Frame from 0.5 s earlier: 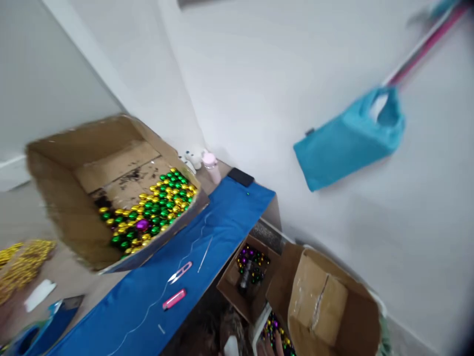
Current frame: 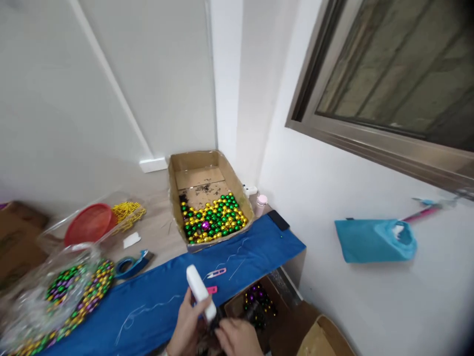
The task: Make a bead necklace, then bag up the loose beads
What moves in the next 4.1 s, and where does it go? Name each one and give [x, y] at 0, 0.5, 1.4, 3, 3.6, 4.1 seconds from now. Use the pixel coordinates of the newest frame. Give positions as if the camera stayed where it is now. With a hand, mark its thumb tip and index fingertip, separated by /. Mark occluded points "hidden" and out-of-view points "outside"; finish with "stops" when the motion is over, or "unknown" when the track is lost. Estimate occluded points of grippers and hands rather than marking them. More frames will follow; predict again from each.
white power bank: [201, 293] [143, 285] outside hidden outside outside
black charging cable: [216, 324] [172, 297] outside hidden hidden hidden
clear plastic bag: [46, 295] [46, 295] [46, 295] [46, 295] [54, 288] outside
left hand: [212, 291]/[205, 280] [152, 279]/[152, 279] outside unknown
right hand: [220, 329]/[218, 330] [174, 299]/[179, 309] outside/[37, 348] [200, 268]/[207, 268] [107, 252]/[124, 239] [29, 271]/[48, 265]

